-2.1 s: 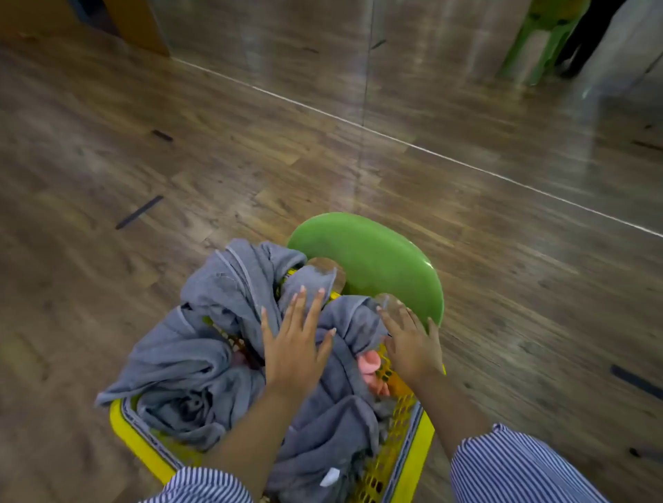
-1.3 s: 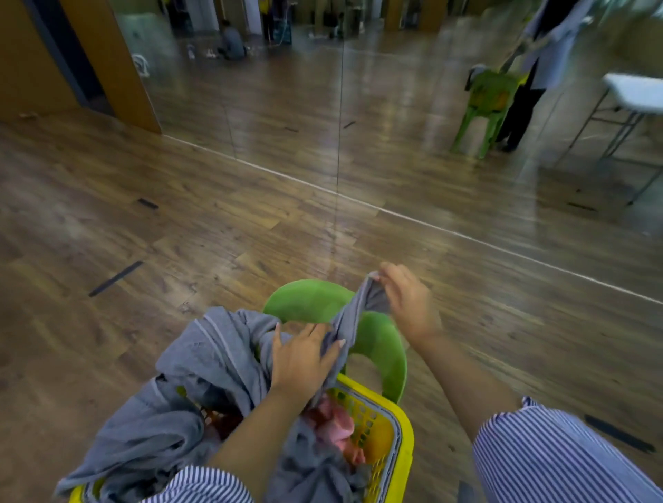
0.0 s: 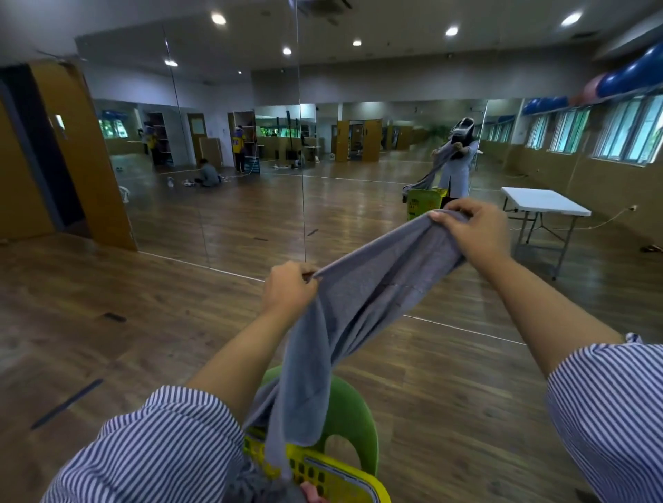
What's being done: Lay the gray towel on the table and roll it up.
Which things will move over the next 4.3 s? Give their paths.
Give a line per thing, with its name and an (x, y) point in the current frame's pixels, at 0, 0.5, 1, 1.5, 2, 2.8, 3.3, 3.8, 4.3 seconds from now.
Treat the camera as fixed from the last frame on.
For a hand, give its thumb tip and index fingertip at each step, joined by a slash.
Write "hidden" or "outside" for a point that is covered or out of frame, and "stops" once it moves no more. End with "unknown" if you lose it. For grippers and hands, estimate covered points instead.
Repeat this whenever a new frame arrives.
gray towel: (326, 327) (401, 356) (526, 436) outside outside outside outside outside outside
left hand: (315, 276)/(318, 271) (351, 263)/(341, 275) (443, 282)/(428, 286) (641, 273)/(608, 282) outside outside outside outside outside
right hand: (437, 211)/(442, 212) (648, 222)/(651, 237) outside outside outside outside outside outside outside

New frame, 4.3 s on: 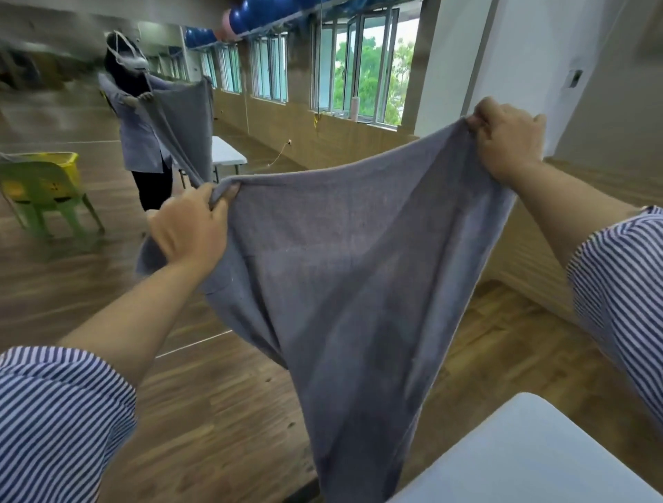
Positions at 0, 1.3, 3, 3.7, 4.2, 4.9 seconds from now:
gray towel: (352, 301) (395, 367) outside hidden hidden hidden
left hand: (226, 184)/(212, 205) (326, 279)/(314, 278) unknown
right hand: (479, 113)/(484, 119) (522, 233)/(514, 231) outside unknown

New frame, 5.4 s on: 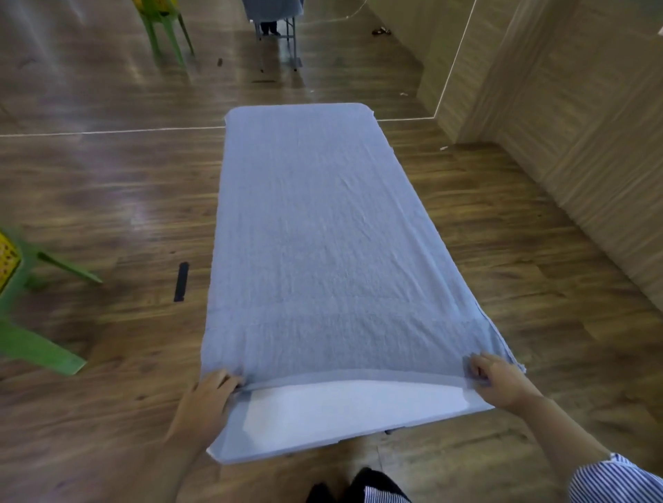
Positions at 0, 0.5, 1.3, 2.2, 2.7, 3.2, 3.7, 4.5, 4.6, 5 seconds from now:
gray towel: (323, 239) (317, 233) (329, 236) (338, 248) (337, 246) (333, 244) (332, 246) (328, 248) (331, 248) (325, 250)
left hand: (229, 398)/(240, 391) (227, 398)/(238, 386) (236, 406)/(241, 403) (223, 433)/(236, 423) (234, 416)/(241, 418) (252, 427)/(247, 412) (234, 442)/(242, 422) (241, 439)/(248, 420) (239, 441)/(248, 421) (192, 451)/(202, 428)
right hand: (486, 387)/(480, 378) (486, 378)/(474, 375) (491, 378)/(482, 375) (503, 380)/(493, 377) (503, 371)/(497, 369) (501, 393)/(490, 380) (499, 381)/(498, 385) (360, 420)/(341, 400) (351, 430)/(329, 409) (344, 409)/(334, 400)

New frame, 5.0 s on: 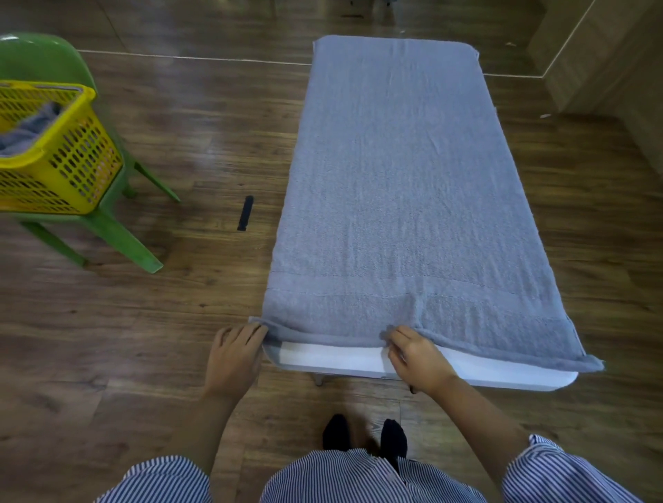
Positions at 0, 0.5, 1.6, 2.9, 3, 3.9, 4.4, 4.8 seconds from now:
gray towel: (406, 193) (402, 193) (408, 190) (422, 194) (422, 195) (417, 192) stops
left hand: (255, 346)/(263, 332) (242, 351)/(256, 331) (350, 349)/(355, 344) (360, 373)/(375, 343) (345, 357)/(356, 341) (290, 337)/(303, 323) (276, 350)/(290, 323) (263, 346)/(279, 319)
right hand: (393, 349)/(385, 339) (392, 345)/(383, 337) (454, 349)/(442, 337) (567, 360)/(559, 352) (567, 370)/(558, 352) (567, 363)/(562, 360) (563, 364)/(554, 351) (557, 351)/(558, 355)

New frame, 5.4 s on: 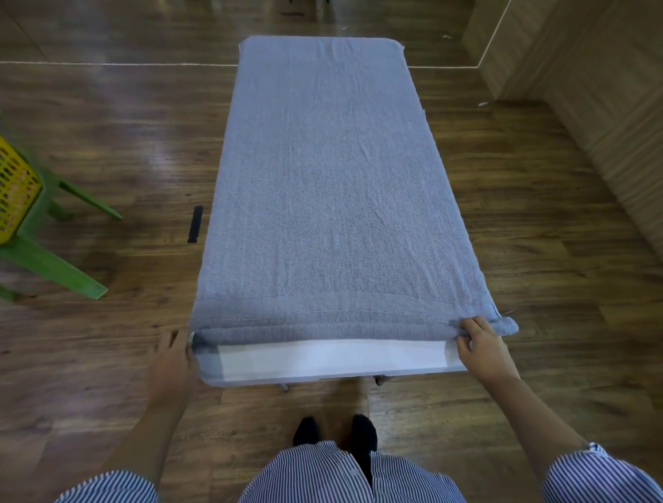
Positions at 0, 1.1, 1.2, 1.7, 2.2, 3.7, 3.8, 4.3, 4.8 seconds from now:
left hand: (180, 350)/(184, 338) (210, 356)/(214, 353) (209, 351)/(216, 338) (212, 351)/(224, 337) (207, 353)/(218, 330) (220, 349)/(230, 329) (217, 358)/(231, 334) (234, 342)/(236, 327) (216, 364)/(229, 338)
right hand: (465, 337)/(463, 332) (469, 333)/(466, 334) (465, 331)/(462, 325) (470, 338)/(461, 323) (472, 336)/(468, 329) (483, 338)/(473, 331) (480, 334)/(475, 336) (479, 341)/(469, 323) (473, 339)/(467, 328)

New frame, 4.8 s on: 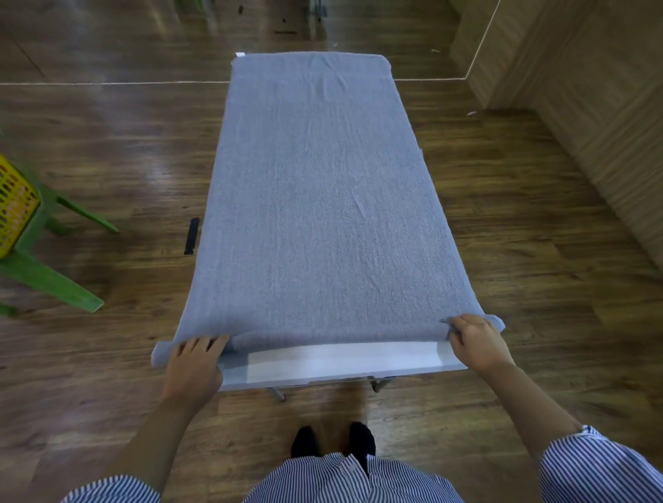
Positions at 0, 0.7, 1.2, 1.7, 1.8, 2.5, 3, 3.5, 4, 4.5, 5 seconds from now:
gray towel: (321, 203) (320, 201) (320, 205) (320, 210) (321, 211) (322, 210) (322, 209) (323, 215) (323, 213) (323, 221) (324, 221)
left hand: (207, 369)/(220, 343) (219, 353)/(229, 333) (225, 342)/(230, 333) (226, 345)/(229, 343) (225, 345)/(228, 339) (231, 349)/(234, 343) (237, 340)/(239, 325) (228, 351)/(237, 331) (240, 341)/(243, 326) (234, 341)/(241, 328) (234, 345)/(242, 331)
right hand: (459, 338)/(453, 328) (461, 337)/(453, 326) (459, 335)/(452, 319) (460, 331)/(453, 328) (462, 331)/(456, 324) (460, 336)/(455, 331) (452, 336)/(440, 307) (453, 327)/(446, 312) (452, 326)/(440, 311) (455, 327)/(445, 312) (451, 326)/(443, 316)

